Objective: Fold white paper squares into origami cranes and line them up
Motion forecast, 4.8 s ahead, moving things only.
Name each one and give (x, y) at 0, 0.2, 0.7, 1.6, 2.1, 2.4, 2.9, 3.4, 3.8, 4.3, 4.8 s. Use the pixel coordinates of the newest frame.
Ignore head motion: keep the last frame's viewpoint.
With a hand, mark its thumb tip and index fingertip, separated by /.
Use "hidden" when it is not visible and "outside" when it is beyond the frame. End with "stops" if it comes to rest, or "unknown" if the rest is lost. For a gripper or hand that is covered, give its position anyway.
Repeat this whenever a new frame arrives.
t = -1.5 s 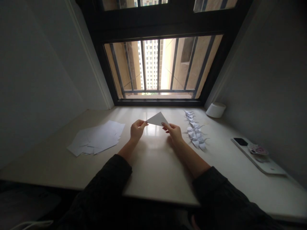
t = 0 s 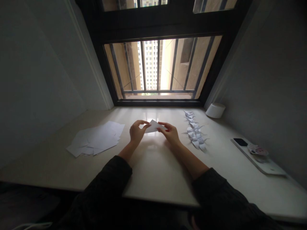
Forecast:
white origami paper square: (153, 127) (153, 127) (151, 123) (154, 124) (156, 120) (156, 121) stops
left hand: (150, 124)/(149, 124) (149, 124)/(148, 125) (141, 119)/(139, 119) (147, 122)/(147, 125) (149, 122)/(148, 124) (150, 123)/(146, 122) (151, 124)/(147, 120) (151, 123)/(147, 120) (150, 123)/(147, 121) (151, 124)/(149, 122) (154, 126)/(153, 126)
right hand: (158, 128)/(159, 123) (158, 128)/(159, 122) (158, 128)/(159, 132) (161, 126)/(161, 127) (162, 124)/(162, 126) (162, 124)/(163, 126) (162, 125)/(167, 124) (162, 125)/(167, 124) (162, 125)/(167, 124) (163, 125)/(169, 124) (164, 123)/(171, 122)

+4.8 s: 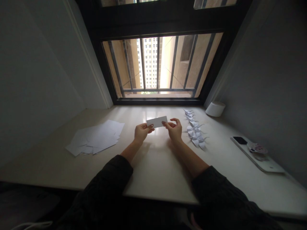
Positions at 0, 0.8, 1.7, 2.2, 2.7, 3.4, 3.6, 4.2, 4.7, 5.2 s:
left hand: (154, 125)/(153, 125) (155, 125)/(155, 124) (151, 124)/(150, 123) (154, 126)/(154, 126) (148, 121)/(147, 122) (150, 122)/(149, 125) (149, 122)/(148, 126) (151, 124)/(149, 127) (150, 124)/(149, 127) (148, 120)/(151, 121)
right hand: (164, 122)/(171, 121) (156, 128)/(158, 129) (161, 124)/(161, 127) (157, 127)/(157, 129) (155, 129)/(155, 132) (163, 122)/(163, 125) (164, 122)/(163, 126) (161, 125)/(162, 117) (161, 125)/(162, 120) (161, 123)/(161, 127)

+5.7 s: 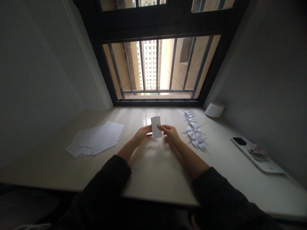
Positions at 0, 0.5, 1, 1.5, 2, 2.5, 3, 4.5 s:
white origami paper square: (156, 127) (156, 127) (155, 124) (155, 120) (155, 121) (155, 122) (154, 122) (157, 121)
left hand: (153, 126)/(157, 127) (152, 125)/(155, 127) (146, 122)/(147, 125) (147, 122)/(146, 125) (149, 123)/(147, 125) (149, 123)/(146, 121) (148, 123)/(145, 122) (154, 127)/(153, 127)
right hand: (159, 126)/(158, 129) (159, 127)/(158, 128) (163, 123)/(163, 125) (163, 123)/(162, 126) (163, 122)/(164, 125) (164, 123)/(168, 124) (163, 124)/(167, 124) (156, 128)/(156, 129)

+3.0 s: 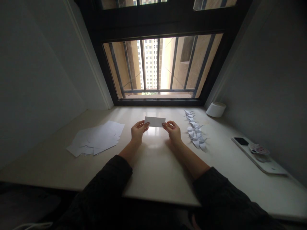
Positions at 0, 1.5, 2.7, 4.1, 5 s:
left hand: (149, 123)/(146, 121) (154, 126)/(153, 126) (152, 126)/(150, 126) (150, 124)/(150, 125) (152, 125)/(152, 128)
right hand: (164, 124)/(168, 123) (156, 128)/(157, 129) (164, 125)/(163, 127) (156, 129)/(157, 132) (164, 123)/(164, 128)

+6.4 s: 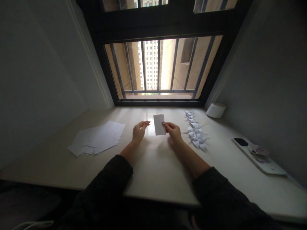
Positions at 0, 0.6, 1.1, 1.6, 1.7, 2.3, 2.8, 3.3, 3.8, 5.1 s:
white origami paper square: (159, 125) (157, 126) (153, 123) (157, 124) (157, 125) (154, 125) (152, 128) (152, 126) (154, 126) (157, 126)
left hand: (148, 122)/(151, 123) (149, 122)/(150, 127) (147, 121)/(148, 125) (151, 123)/(153, 126) (151, 123)/(152, 125) (150, 124)/(150, 125) (150, 124)/(150, 124) (151, 125)/(151, 124) (151, 126)/(151, 124) (156, 127)/(155, 124)
right hand: (163, 123)/(163, 127) (166, 122)/(167, 129) (161, 126)/(163, 123) (167, 122)/(167, 121) (167, 123)/(166, 122) (161, 126)/(163, 120) (159, 128)/(160, 122) (157, 131)/(157, 123) stops

